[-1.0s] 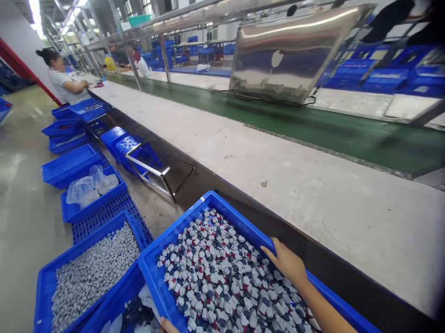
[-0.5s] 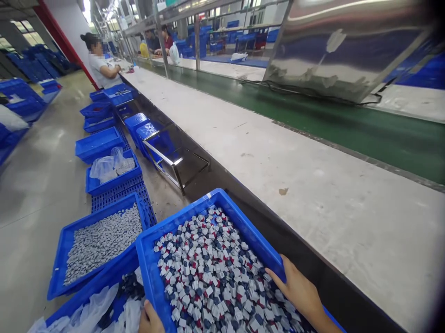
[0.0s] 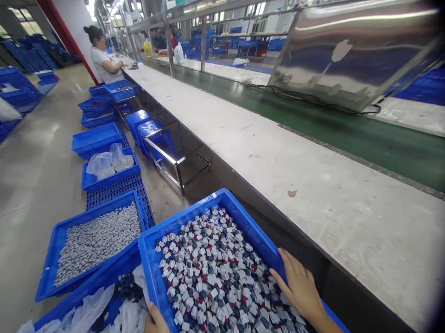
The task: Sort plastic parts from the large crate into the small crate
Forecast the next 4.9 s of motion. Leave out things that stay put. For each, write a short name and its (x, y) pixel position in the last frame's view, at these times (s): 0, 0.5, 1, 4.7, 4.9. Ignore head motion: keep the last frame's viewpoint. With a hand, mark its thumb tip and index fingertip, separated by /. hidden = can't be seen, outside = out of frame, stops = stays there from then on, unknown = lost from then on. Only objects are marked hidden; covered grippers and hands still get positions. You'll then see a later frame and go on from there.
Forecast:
right hand: (269, 267)/(272, 248) (220, 215)/(217, 211) (230, 225)/(218, 235) unknown

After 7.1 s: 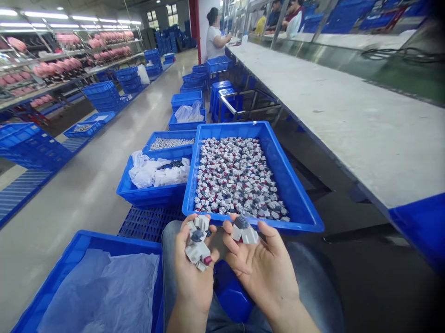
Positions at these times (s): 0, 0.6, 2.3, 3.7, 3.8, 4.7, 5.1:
handful of white, grey and red plastic parts: (212, 240) (211, 247) (187, 270) hidden hidden hidden hidden
left hand: (188, 224)/(194, 216) (190, 233)/(195, 223) (170, 236)/(177, 230) unknown
right hand: (255, 219)/(236, 216) (217, 249)/(214, 238) outside/(188, 293) unknown

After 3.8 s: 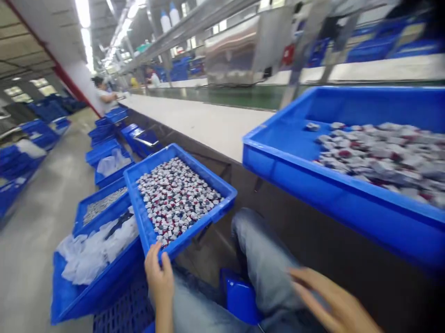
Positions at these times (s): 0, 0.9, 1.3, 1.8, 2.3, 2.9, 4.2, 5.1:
handful of white, grey and red plastic parts: hidden hidden (186, 211) (182, 201) (163, 224) (169, 228) (162, 241) (166, 234)

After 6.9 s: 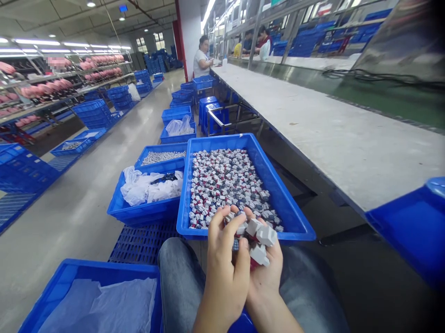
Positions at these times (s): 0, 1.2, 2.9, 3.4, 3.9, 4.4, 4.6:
handful of white, grey and red plastic parts: (253, 237) (196, 234) hidden hidden hidden hidden hidden
handful of white, grey and red plastic parts: hidden hidden hidden hidden (217, 189) (228, 184) (221, 190)
left hand: (240, 237)/(245, 215) (185, 231)/(191, 217) (167, 236)/(168, 232) (216, 218)/(215, 211) (218, 219)/(220, 215) (209, 203)/(210, 201) (209, 190)/(219, 188)
right hand: (261, 220)/(250, 212) (190, 246)/(186, 225) unknown

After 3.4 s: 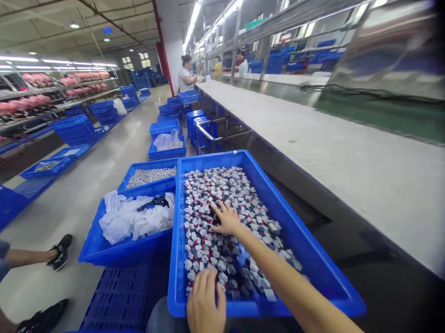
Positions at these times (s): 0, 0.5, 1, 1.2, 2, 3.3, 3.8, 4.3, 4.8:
handful of white, grey and red plastic parts: hidden (213, 220) (228, 222) (224, 246) (251, 330) outside (257, 327) outside outside
left hand: (219, 281)/(216, 266) (222, 279)/(223, 269) (209, 262)/(208, 252) (207, 248)/(220, 239) (224, 314)/(226, 284) outside/(224, 308) outside/(220, 296) outside/(209, 299) outside/(169, 325)
right hand: (210, 232)/(212, 207) (213, 232)/(209, 213) (223, 226)/(222, 220) (221, 252)/(216, 235) outside/(246, 304) (306, 316)/(283, 304) (284, 303)/(274, 294) (309, 318)/(290, 309) outside

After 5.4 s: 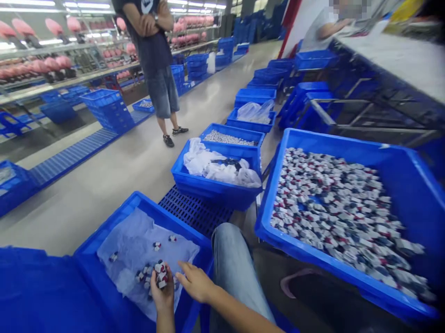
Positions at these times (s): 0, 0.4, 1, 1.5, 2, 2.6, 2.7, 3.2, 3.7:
handful of white, grey and red plastic parts: (160, 275) (186, 252) stops
handful of white, grey and red plastic parts: hidden hidden hidden (318, 225) (394, 248) outside outside outside outside
right hand: (179, 273)/(176, 262) (255, 252)/(248, 245) (313, 236)/(313, 213) (317, 219)/(319, 216) (388, 245)/(376, 228) outside outside outside outside

